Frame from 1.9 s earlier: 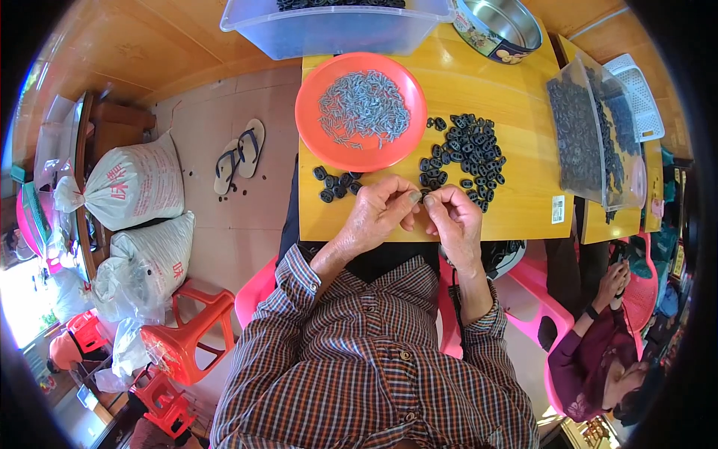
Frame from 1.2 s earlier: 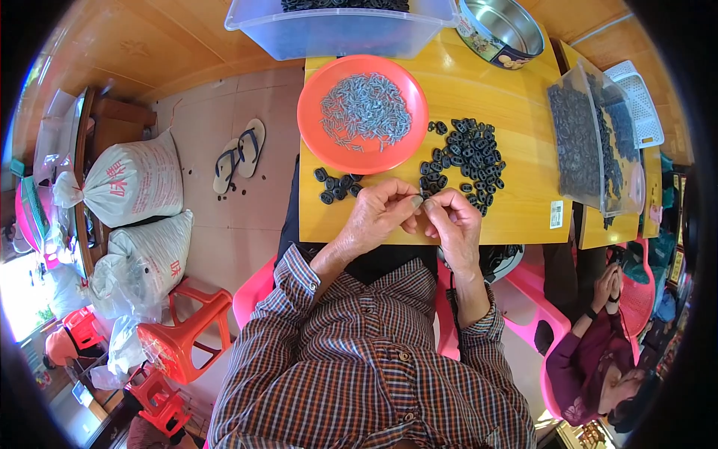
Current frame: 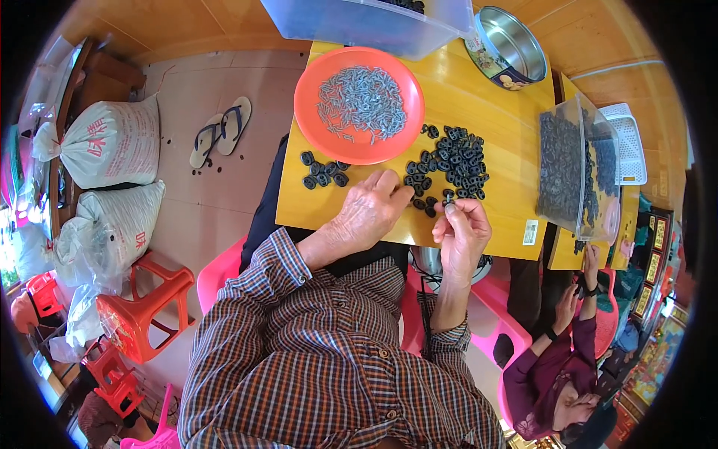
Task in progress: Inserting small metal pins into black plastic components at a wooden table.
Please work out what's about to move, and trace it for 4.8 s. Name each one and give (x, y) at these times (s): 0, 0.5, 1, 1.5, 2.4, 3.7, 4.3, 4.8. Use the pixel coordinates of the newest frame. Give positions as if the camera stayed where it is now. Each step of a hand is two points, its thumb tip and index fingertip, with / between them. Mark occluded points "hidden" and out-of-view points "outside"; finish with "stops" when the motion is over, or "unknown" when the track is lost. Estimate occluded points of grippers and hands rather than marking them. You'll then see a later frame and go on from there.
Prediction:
black oval plastic component: (447, 202) (439, 203) (445, 199) (442, 204) (408, 209) (406, 205) stops
black oval plastic component: (418, 203) (418, 203) (420, 204) (409, 196) (363, 193) (367, 191) (371, 197) (372, 197)
left hand: (397, 207)/(404, 193) (395, 211)/(408, 192) (404, 203)/(412, 188) (411, 197)/(420, 181) (394, 207)/(404, 180) (389, 200)/(406, 180) (392, 207)/(405, 191) (391, 207)/(406, 190)
right hand: (453, 206)/(454, 203) (446, 204)/(447, 204) (453, 202)/(450, 200) (453, 206)/(448, 206) (418, 207)/(413, 208) (415, 205)/(412, 206) stops

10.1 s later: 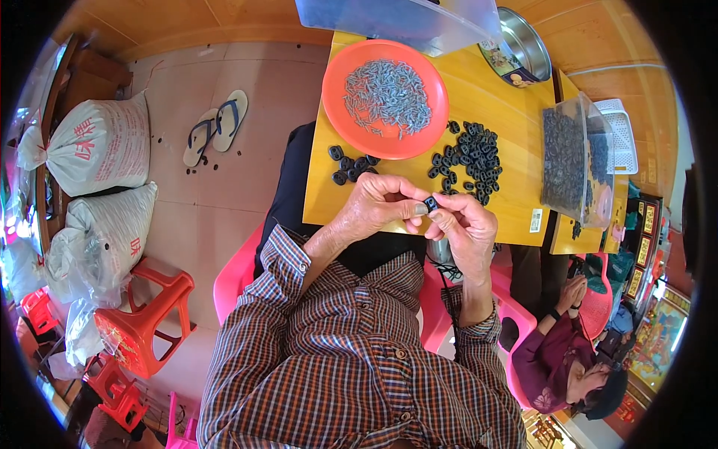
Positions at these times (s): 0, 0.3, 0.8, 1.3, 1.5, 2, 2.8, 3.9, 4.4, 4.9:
black oval plastic component: hidden hidden hidden hidden hidden hidden hidden (460, 192) (459, 191) (433, 203)
left hand: (421, 208)/(426, 201) (420, 207)/(426, 198) (427, 214)/(431, 198) (369, 177)/(369, 164) (361, 176)/(362, 161) (366, 176)/(366, 161) (402, 196)/(403, 185) (402, 196)/(403, 189) (407, 198)/(409, 189) (420, 204)/(423, 196)
right hand: (435, 211)/(435, 198) (437, 207)/(435, 197) (440, 210)/(436, 199) (451, 213)/(450, 204) (469, 211)/(468, 203) (452, 212)/(459, 204) (460, 202)/(463, 199) (472, 203)/(475, 199) (461, 196)/(467, 192) (436, 210)/(439, 201)

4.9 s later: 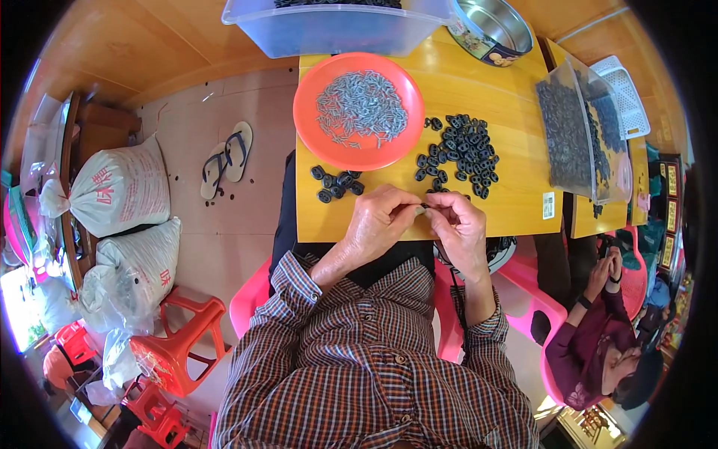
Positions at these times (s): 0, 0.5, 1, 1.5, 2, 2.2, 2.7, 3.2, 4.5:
left hand: (412, 209)/(415, 200) (405, 202)/(405, 199) (405, 202)/(408, 195) (414, 207)/(417, 199) (375, 169)/(361, 148) (378, 169)/(364, 147) (378, 170)/(363, 148) (378, 171)/(365, 149) (378, 172)/(373, 162)
right hand: (431, 213)/(432, 202) (429, 210)/(430, 198) (433, 203)/(433, 195) (428, 205)/(424, 202) (425, 202)/(421, 204) (424, 203)/(420, 203) (424, 203)/(421, 202) (423, 203)/(421, 201) (431, 196)/(424, 196)

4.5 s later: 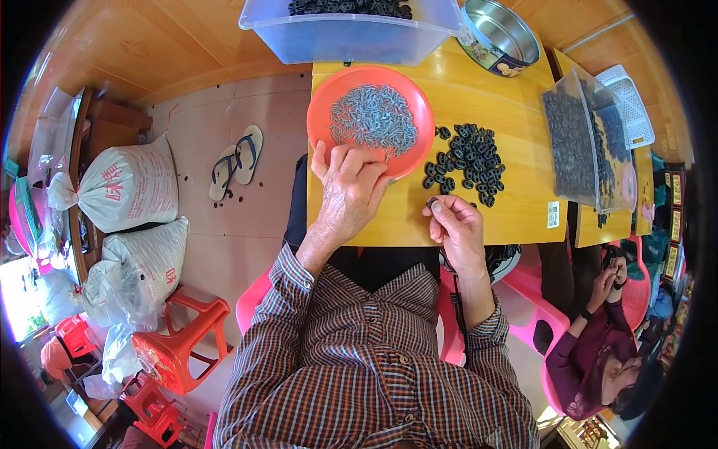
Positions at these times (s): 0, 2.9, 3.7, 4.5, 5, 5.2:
left hand: (388, 180)/(383, 169) (393, 178)/(388, 162) (395, 174)/(398, 172) (414, 206)/(417, 198) stops

